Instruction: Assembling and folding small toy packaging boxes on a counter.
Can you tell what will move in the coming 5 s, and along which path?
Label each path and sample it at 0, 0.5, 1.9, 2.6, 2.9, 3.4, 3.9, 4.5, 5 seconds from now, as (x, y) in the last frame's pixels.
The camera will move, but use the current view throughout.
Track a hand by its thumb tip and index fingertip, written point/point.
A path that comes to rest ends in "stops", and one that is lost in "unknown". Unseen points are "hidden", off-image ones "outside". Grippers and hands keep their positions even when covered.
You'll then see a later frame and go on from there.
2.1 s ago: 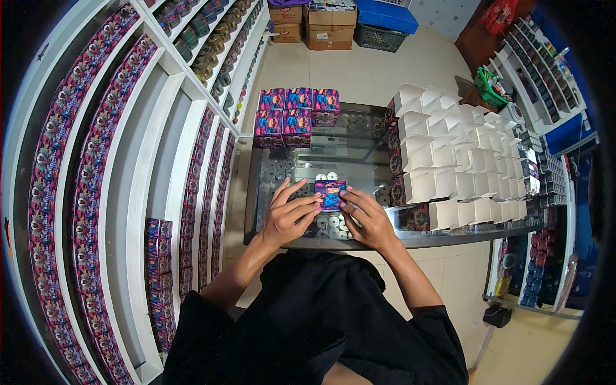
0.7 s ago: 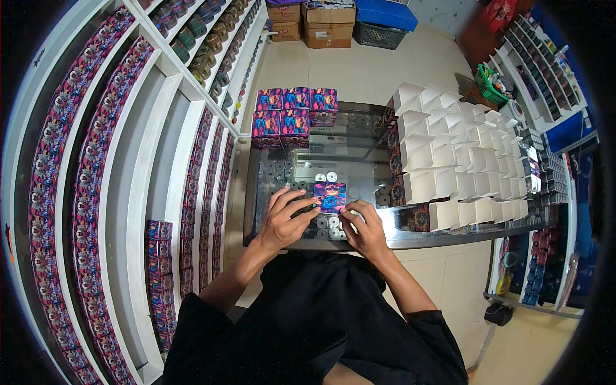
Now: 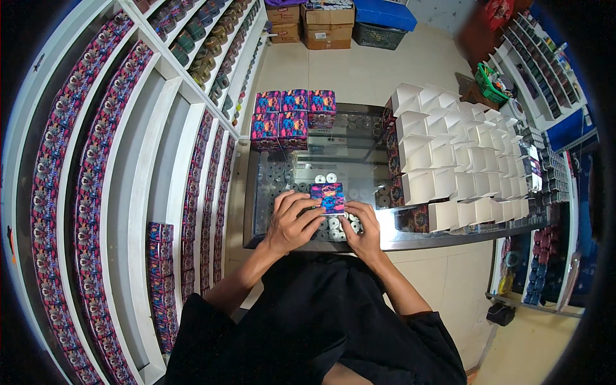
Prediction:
left hand: (321, 219)/(320, 211) (324, 217)/(329, 210) (317, 214)/(321, 206) (322, 222)/(297, 181) (318, 220)/(297, 186) (316, 224)/(320, 196) (316, 222)/(320, 196) (314, 220)/(318, 196) (315, 219)/(316, 199)
right hand: (341, 219)/(346, 208) (341, 215)/(348, 207) (339, 217)/(340, 211) (336, 222)/(343, 180) (335, 220)/(351, 181) (343, 219)/(335, 201) stops

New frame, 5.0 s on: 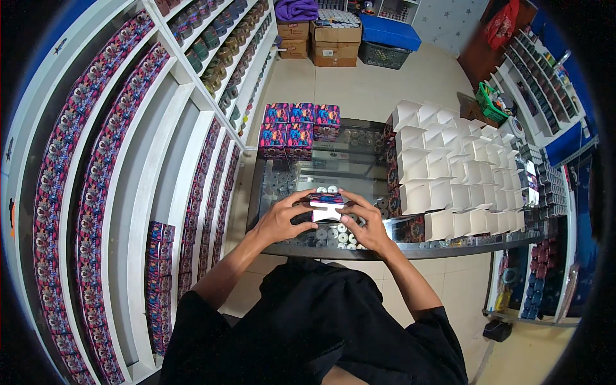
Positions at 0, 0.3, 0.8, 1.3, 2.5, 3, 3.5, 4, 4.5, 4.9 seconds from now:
left hand: (315, 227)/(317, 208) (316, 228)/(318, 209) (315, 229)/(309, 210) (312, 221)/(312, 213) (311, 224)/(311, 219) (311, 221)/(312, 218) (311, 222)/(312, 218) (309, 226)/(313, 222) (311, 226)/(315, 221) (313, 226)/(320, 220)
right hand: (339, 219)/(338, 211) (341, 200)/(338, 205) (339, 214)/(351, 215) (340, 223)/(338, 206) (342, 226)/(339, 211) (342, 225)/(339, 212) (341, 226)/(339, 214) (341, 227)/(339, 214) (342, 232)/(336, 215) (345, 232)/(335, 217)

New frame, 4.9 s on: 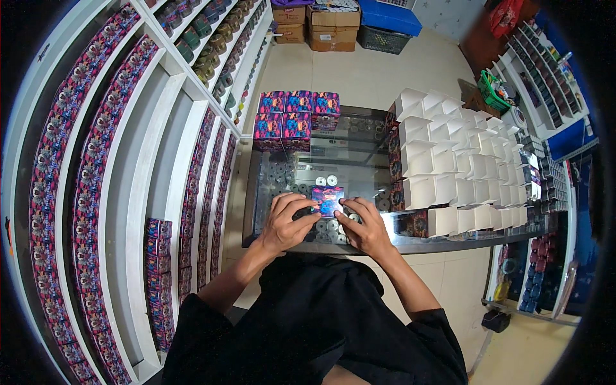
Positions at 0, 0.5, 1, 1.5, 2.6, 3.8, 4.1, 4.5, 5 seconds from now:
small pink and blue printed toy box: (327, 202) (327, 201) (327, 202) (327, 203) (328, 200) (336, 193) (334, 195) (335, 194) (338, 185)
left hand: (313, 221)/(320, 215) (314, 221)/(318, 212) (316, 224)/(324, 187) (317, 225)/(325, 203) (316, 219)/(319, 180) (322, 223)/(324, 181) (322, 219)/(322, 166) (321, 221)/(328, 183) (323, 216)/(332, 195)
right hand: (346, 226)/(335, 212) (343, 227)/(336, 212) (333, 223)/(333, 181) (333, 225)/(327, 205) (337, 220)/(332, 185) (346, 223)/(341, 188) (342, 223)/(344, 162) (346, 225)/(341, 192) (344, 217)/(343, 196)

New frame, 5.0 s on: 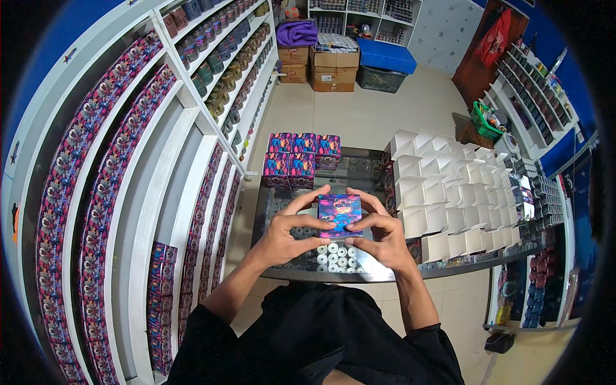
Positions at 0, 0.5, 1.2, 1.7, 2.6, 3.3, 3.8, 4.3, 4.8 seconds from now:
small pink and blue printed toy box: (340, 217) (337, 220) (339, 223) (332, 231) stops
left hand: (326, 244)/(334, 225) (323, 246)/(332, 207) (325, 244)/(331, 203) (320, 249)/(327, 221) (321, 253)/(330, 225) (320, 254)/(326, 232) (319, 253)/(330, 222) (319, 254)/(329, 238) (319, 256)/(326, 246)
right hand: (345, 245)/(344, 226) (346, 251)/(340, 219) (345, 246)/(345, 202) (340, 250)/(339, 213) (336, 252)/(330, 233) (335, 254)/(330, 239) (336, 252)/(334, 219) (336, 254)/(331, 237) (336, 254)/(333, 247)

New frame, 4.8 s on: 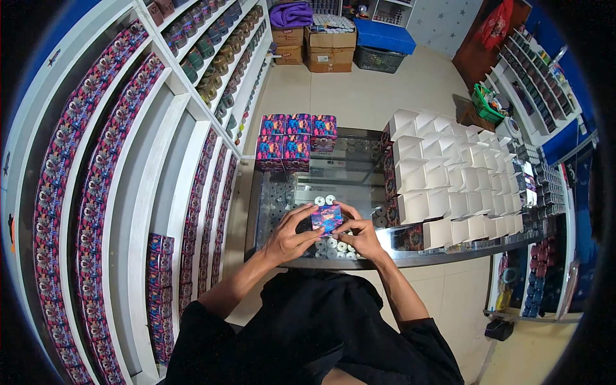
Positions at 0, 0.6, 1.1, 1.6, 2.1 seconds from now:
small pink and blue printed toy box: (327, 219) (326, 219) (330, 212) (332, 217) (335, 207)
left hand: (317, 242)/(324, 231) (317, 242)/(321, 234) (318, 229)/(326, 212) (317, 232)/(325, 192) (319, 231)/(327, 210)
right hand: (334, 240)/(332, 232) (334, 238)/(331, 230) (337, 229)/(336, 201) (343, 233)/(341, 191) (344, 231)/(341, 205)

